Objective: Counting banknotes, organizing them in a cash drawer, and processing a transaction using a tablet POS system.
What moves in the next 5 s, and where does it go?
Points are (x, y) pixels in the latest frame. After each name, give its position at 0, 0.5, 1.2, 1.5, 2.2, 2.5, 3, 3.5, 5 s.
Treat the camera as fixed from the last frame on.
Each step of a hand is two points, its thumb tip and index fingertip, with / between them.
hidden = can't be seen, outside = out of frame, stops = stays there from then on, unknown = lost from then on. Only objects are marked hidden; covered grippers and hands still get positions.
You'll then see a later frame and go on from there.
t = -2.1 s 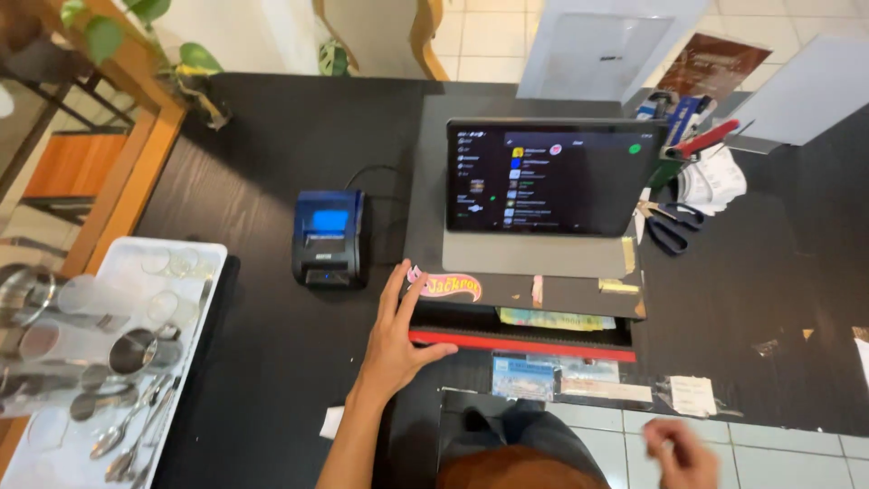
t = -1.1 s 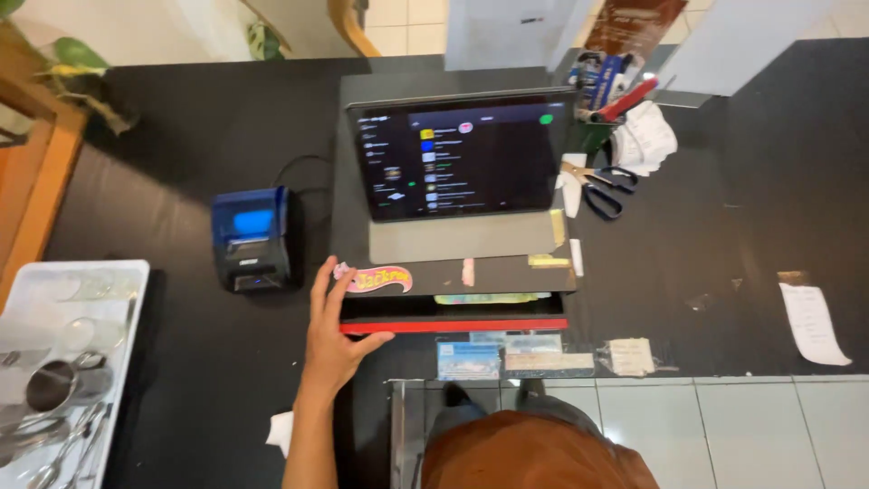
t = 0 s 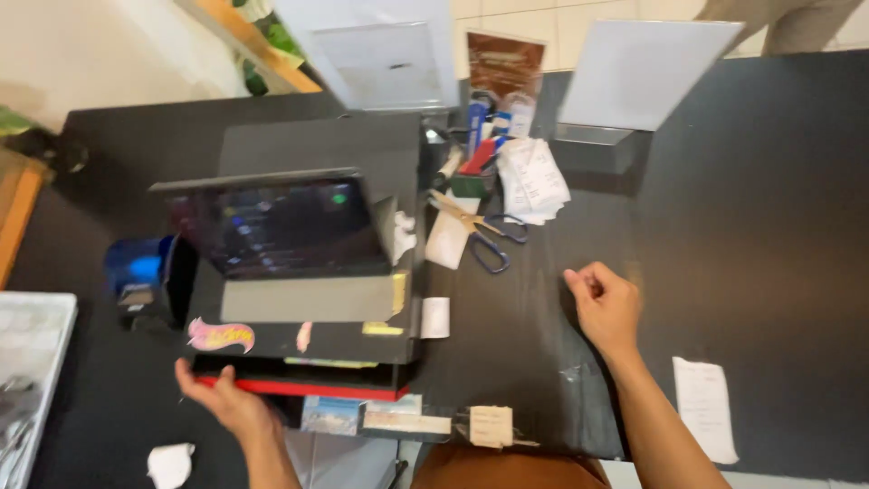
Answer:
tablet with gray folding case: (282, 234) (282, 234) (282, 234) (293, 206) (290, 192) (292, 193) (288, 194) (289, 193) (266, 200)
left hand: (230, 373)/(182, 363) (222, 381)/(186, 373) (143, 317)/(118, 285) (159, 203)/(199, 184) (192, 213)/(190, 180) (188, 211)/(195, 183) (202, 219)/(188, 184) (227, 220)/(189, 183) (216, 229)/(189, 184)
right hand: (570, 272)/(582, 292) (766, 234)/(784, 202) (345, 257)/(377, 191) (325, 242)/(355, 167) (327, 215)/(351, 159) (316, 201)/(349, 159) (338, 196)/(341, 167) (320, 206)/(348, 159) (300, 216)/(302, 170)

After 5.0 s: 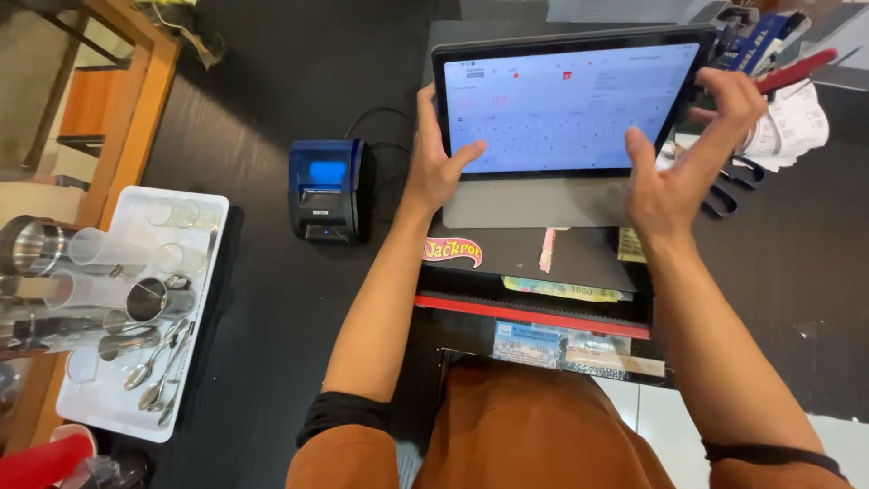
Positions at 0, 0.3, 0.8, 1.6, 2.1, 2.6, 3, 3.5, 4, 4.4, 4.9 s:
left hand: (482, 141)/(451, 86) (476, 146)/(449, 83) (478, 141)/(452, 85) (502, 124)/(440, 82) (520, 137)/(428, 86) (508, 142)/(431, 85) (470, 133)/(431, 86) (479, 133)/(434, 88) (478, 134)/(432, 87) (505, 127)/(434, 92) (491, 130)/(433, 91)
right hand: (631, 137)/(700, 77) (656, 119)/(696, 96) (657, 113)/(663, 104) (605, 129)/(675, 85) (594, 119)/(663, 88) (632, 128)/(655, 104) (653, 114)/(654, 114) (654, 117)/(653, 122) (594, 137)/(654, 94) (616, 139)/(652, 100) (640, 142)/(655, 107)

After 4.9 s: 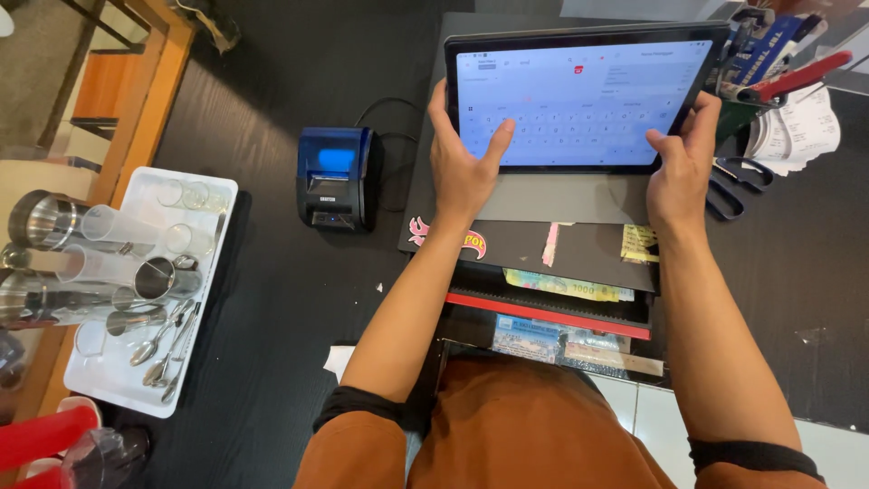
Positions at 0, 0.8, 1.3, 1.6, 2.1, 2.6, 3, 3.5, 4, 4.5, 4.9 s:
tablet with gray folding case: (578, 109) (577, 107) (577, 107) (578, 107) (579, 105) (576, 108) (577, 105) (573, 110) (560, 111) (560, 103) (560, 110)
left hand: (507, 122)/(449, 81) (489, 133)/(447, 82) (487, 135)/(446, 81) (488, 134)/(445, 81) (421, 109)/(426, 81) (463, 106)/(451, 79) (457, 103)/(451, 77) (451, 105)/(452, 82) (432, 107)/(446, 83) (424, 98)/(445, 82) (428, 106)/(445, 84)
right hand: (658, 139)/(675, 103) (665, 118)/(671, 102) (629, 135)/(673, 98) (603, 138)/(673, 92) (652, 141)/(672, 96) (641, 143)/(666, 102) (620, 146)/(678, 99) (636, 134)/(704, 95) outside (786, 82)/(812, 73) (805, 69)/(805, 69)

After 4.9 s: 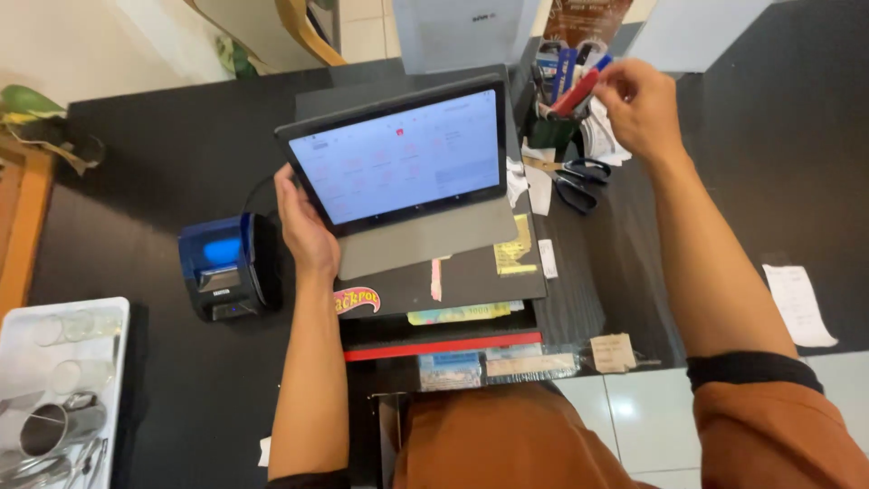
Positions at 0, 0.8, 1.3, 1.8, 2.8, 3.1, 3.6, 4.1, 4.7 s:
black pen: (606, 84) (579, 314) (656, 267) (581, 170) (582, 171) (582, 168) (589, 161) (629, 204) (667, 246)
white paper order slip: (539, 182) (539, 182) (539, 182) (535, 188) (536, 188) (535, 190) (544, 193) (563, 211) (600, 251)
left hand: (284, 183)/(298, 160) (536, 291)/(536, 270) (633, 334)/(604, 322) (618, 252)/(567, 209) (604, 252)/(560, 217) (602, 250)/(560, 216) (606, 253)/(571, 221) (605, 269)/(584, 240) (639, 332)/(620, 295)
right hand: (596, 83)/(595, 84) (603, 309)/(628, 289) (633, 224)/(602, 223) (549, 195)/(556, 187) (554, 190)/(560, 189) (562, 187)/(563, 186) (567, 182)/(568, 180) (597, 225)/(600, 219) (627, 259)/(637, 259)

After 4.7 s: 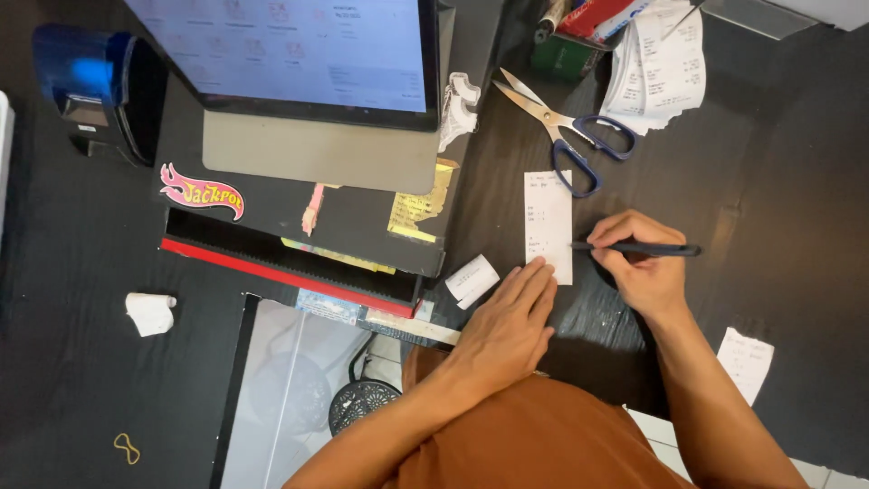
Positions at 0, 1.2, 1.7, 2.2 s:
black pen: (638, 249) outside (693, 78) (633, 168)
white paper order slip: (549, 227) (546, 226) (544, 228) (531, 227)
left hand: (551, 329)/(554, 282) (539, 304)/(551, 280) (538, 300)/(551, 279) (531, 301)/(543, 280)
right hand: (584, 244)/(595, 250) outside unknown

